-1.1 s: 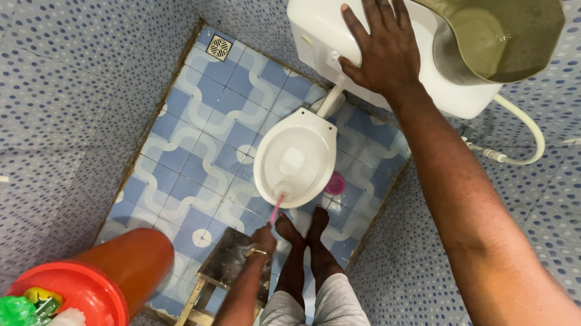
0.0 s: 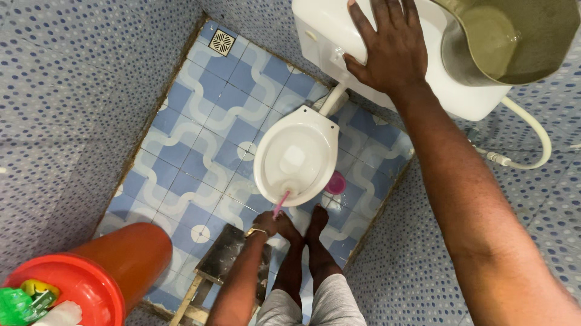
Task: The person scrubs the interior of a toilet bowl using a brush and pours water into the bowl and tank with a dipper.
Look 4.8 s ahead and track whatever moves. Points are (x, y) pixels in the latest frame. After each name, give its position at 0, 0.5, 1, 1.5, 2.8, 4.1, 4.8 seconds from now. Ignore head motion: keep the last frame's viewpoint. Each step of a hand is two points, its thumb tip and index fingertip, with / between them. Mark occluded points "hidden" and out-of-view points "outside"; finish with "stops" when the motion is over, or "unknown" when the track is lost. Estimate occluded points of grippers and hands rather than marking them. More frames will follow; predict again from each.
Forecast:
pink-handled toilet brush: (281, 201) (268, 178) (289, 149) (310, 171) (310, 173) (265, 175) (297, 194)
left hand: (277, 220)/(275, 217) (270, 205)/(258, 198) (290, 165)/(288, 165) (305, 193)/(306, 191) (307, 198)/(307, 190) (259, 199)/(257, 194) (291, 218)/(291, 213)

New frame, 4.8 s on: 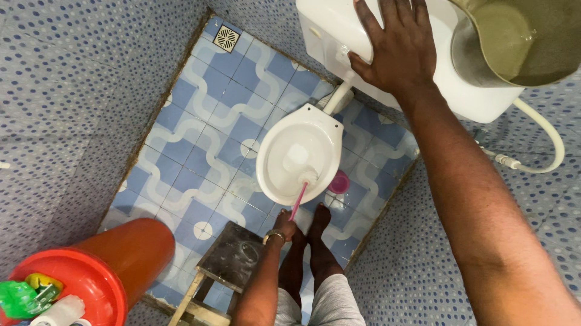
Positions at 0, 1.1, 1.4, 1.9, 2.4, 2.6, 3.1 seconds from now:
pink-handled toilet brush: (300, 195) (272, 160) (273, 158) (269, 192) (308, 186) (311, 185) (294, 198)
left hand: (294, 218)/(294, 213) (261, 182)/(261, 173) (264, 178)/(263, 171) (260, 211)/(258, 209) (302, 213)/(301, 205) (308, 217)/(304, 210) (292, 217)/(288, 215)

